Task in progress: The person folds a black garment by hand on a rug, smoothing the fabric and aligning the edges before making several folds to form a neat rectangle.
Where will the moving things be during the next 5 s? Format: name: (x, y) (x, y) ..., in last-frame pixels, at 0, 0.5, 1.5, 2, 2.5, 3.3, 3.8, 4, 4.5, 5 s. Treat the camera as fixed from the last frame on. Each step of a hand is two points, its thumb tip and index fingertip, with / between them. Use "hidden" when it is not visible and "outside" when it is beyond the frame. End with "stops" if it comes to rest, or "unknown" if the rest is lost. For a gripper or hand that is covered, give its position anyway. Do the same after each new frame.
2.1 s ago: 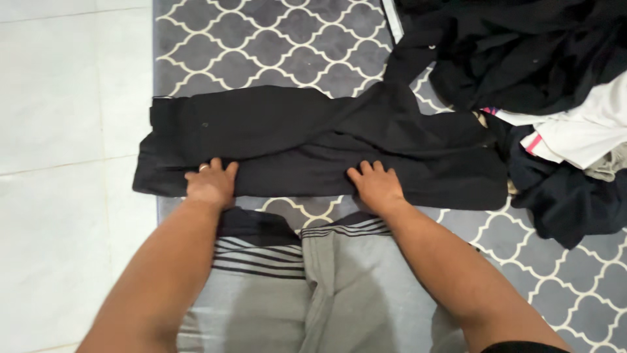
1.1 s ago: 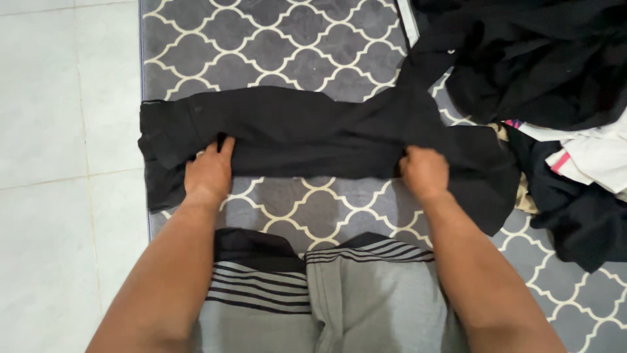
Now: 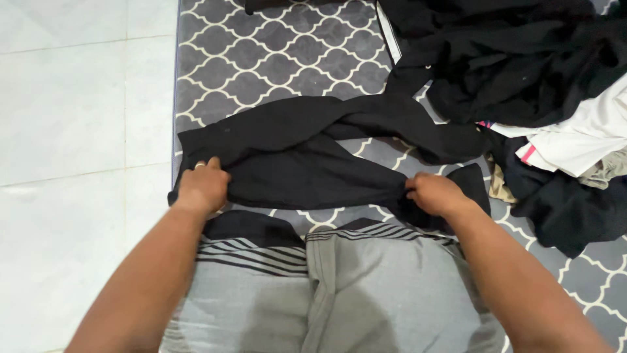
black trousers: (309, 157) (314, 157) (367, 50) (327, 113) (319, 125) (309, 148) (305, 142) (305, 144) stops
left hand: (219, 188)/(226, 184) (226, 163)/(221, 163) (200, 79)/(212, 72) (219, 169)/(220, 165) (208, 156)/(207, 161) (218, 173)/(200, 151) (337, 193)/(332, 161) (353, 195)/(341, 158) (402, 171)/(412, 146) (412, 158)/(416, 153)
right hand: (408, 197)/(406, 190) (412, 152)/(411, 149) (526, 78)/(526, 80) (427, 186)/(420, 182) (420, 187)/(417, 184) (417, 205)/(429, 209) (492, 181)/(519, 184) (488, 180)/(508, 180) (452, 187)/(451, 183) (456, 198)/(450, 181)

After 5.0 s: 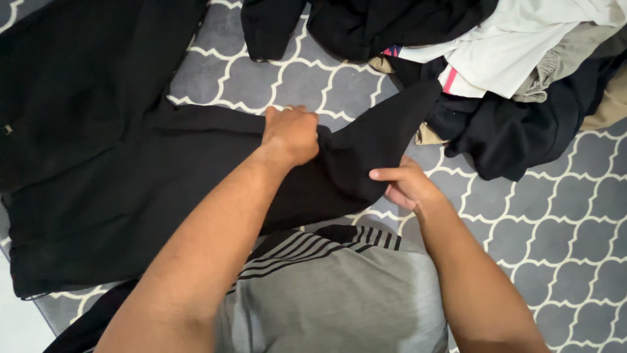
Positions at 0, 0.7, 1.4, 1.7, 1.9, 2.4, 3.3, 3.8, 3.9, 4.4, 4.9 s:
black trousers: (181, 147) (178, 149) (161, 163) (152, 163) (147, 167) (148, 164) (170, 163) (141, 158) stops
left hand: (308, 136)/(313, 125) (310, 127)/(314, 114) (306, 132)/(308, 121) (303, 127)/(309, 110) (295, 194)/(296, 159) (30, 226)/outside (15, 260)/outside (216, 203)/(206, 163) (211, 173)/(197, 135) (261, 225)/(251, 172) (247, 189)/(228, 145)
right hand: (374, 175)/(366, 149) (446, 185)/(441, 176) (431, 184)/(441, 180) (419, 156)/(427, 155) (434, 140)/(446, 140) (289, 191)/(295, 151) (227, 260)/(223, 241) (301, 163)/(313, 124) (308, 190)/(314, 131) (343, 201)/(348, 150) (339, 174)/(354, 135)

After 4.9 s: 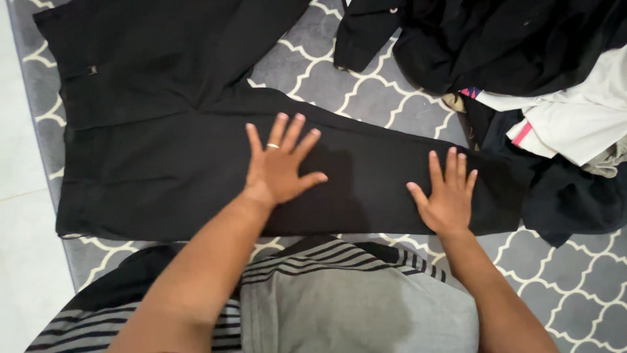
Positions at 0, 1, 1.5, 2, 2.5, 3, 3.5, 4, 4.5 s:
black trousers: (240, 123) (240, 123) (242, 124) (243, 123) (252, 133) stops
left hand: (324, 179)/(314, 132) (167, 195)/(154, 162) (106, 168)/(86, 165) (85, 167)/(81, 168) (77, 169)/(74, 170) (80, 168)/(75, 168) (74, 169)/(72, 167) (80, 169)/(78, 169) (86, 166)/(82, 167)
right hand: (409, 185)/(434, 151) (275, 245)/(267, 187) (282, 263)/(281, 209) (224, 211)/(222, 160) (173, 228)/(167, 181) (281, 239)/(268, 185) (217, 195)/(215, 141) (416, 226)/(429, 158) (322, 219)/(319, 160)

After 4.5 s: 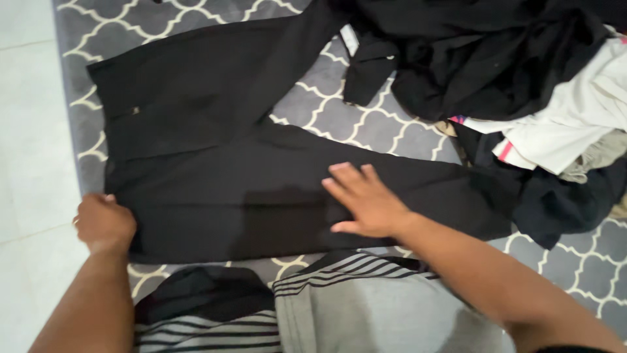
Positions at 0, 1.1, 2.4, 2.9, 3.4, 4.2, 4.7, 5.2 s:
black trousers: (260, 157) (262, 146) (258, 146) (258, 147) (254, 147) (250, 142) stops
left hand: (110, 198)/(105, 200) (283, 203)/(274, 161) (310, 231)/(313, 188) (317, 236)/(321, 194) (318, 239)/(323, 196) (303, 207)/(293, 165) (300, 199)/(292, 156) (190, 208)/(151, 167)
right hand: (335, 230)/(329, 179) (501, 219)/(501, 225) (480, 215)/(494, 219) (475, 224)/(478, 234) (490, 225)/(502, 224) (382, 201)/(395, 164) (459, 187)/(484, 167) (387, 199)/(392, 147)

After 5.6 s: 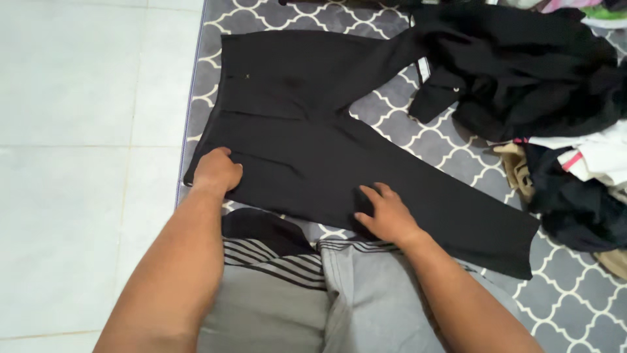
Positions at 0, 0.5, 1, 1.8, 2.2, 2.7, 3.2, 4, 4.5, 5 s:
black trousers: (328, 142) (326, 145) (328, 148) (336, 145) (336, 145) (336, 145) (336, 145) (336, 145) (335, 144) (315, 145)
left hand: (238, 165)/(225, 146) (225, 151)/(199, 146) (221, 149)/(195, 141) (316, 164)/(308, 129) (301, 169)/(293, 141) (311, 172)/(300, 142) (351, 191)/(327, 156) (309, 140)/(297, 122) (298, 138)/(285, 123) (301, 145)/(292, 134)
right hand: (358, 217)/(362, 185) (281, 180)/(266, 151) (368, 219)/(341, 193) (355, 189)/(365, 154) (388, 215)/(394, 182) (514, 261)/(531, 252) (466, 224)/(465, 194) (366, 140)/(370, 131) (358, 85)/(368, 83) (326, 166)/(333, 151)

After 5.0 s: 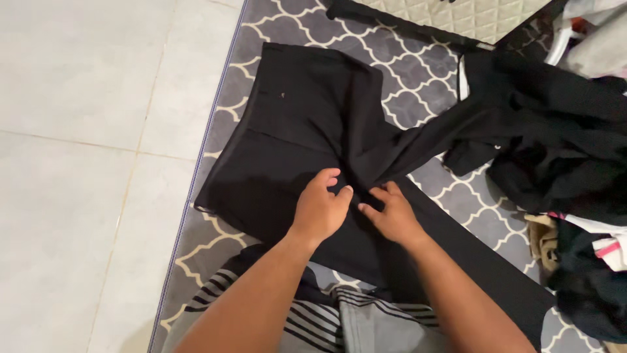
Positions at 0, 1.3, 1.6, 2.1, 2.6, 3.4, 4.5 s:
black trousers: (353, 181) (356, 209) (371, 221) (382, 226) (383, 231) (349, 232) (361, 234)
left hand: (348, 187)/(336, 170) (253, 147)/(233, 165) (227, 160)/(226, 157) (214, 175)/(201, 182) (218, 179)/(168, 167) (290, 215)/(247, 152) (282, 208)/(242, 149)
right hand: (362, 207)/(371, 192) (348, 253)/(336, 218) (354, 271)/(360, 236) (348, 275)/(348, 246) (346, 271)/(347, 246) (443, 172)/(448, 165) outside/(511, 342)

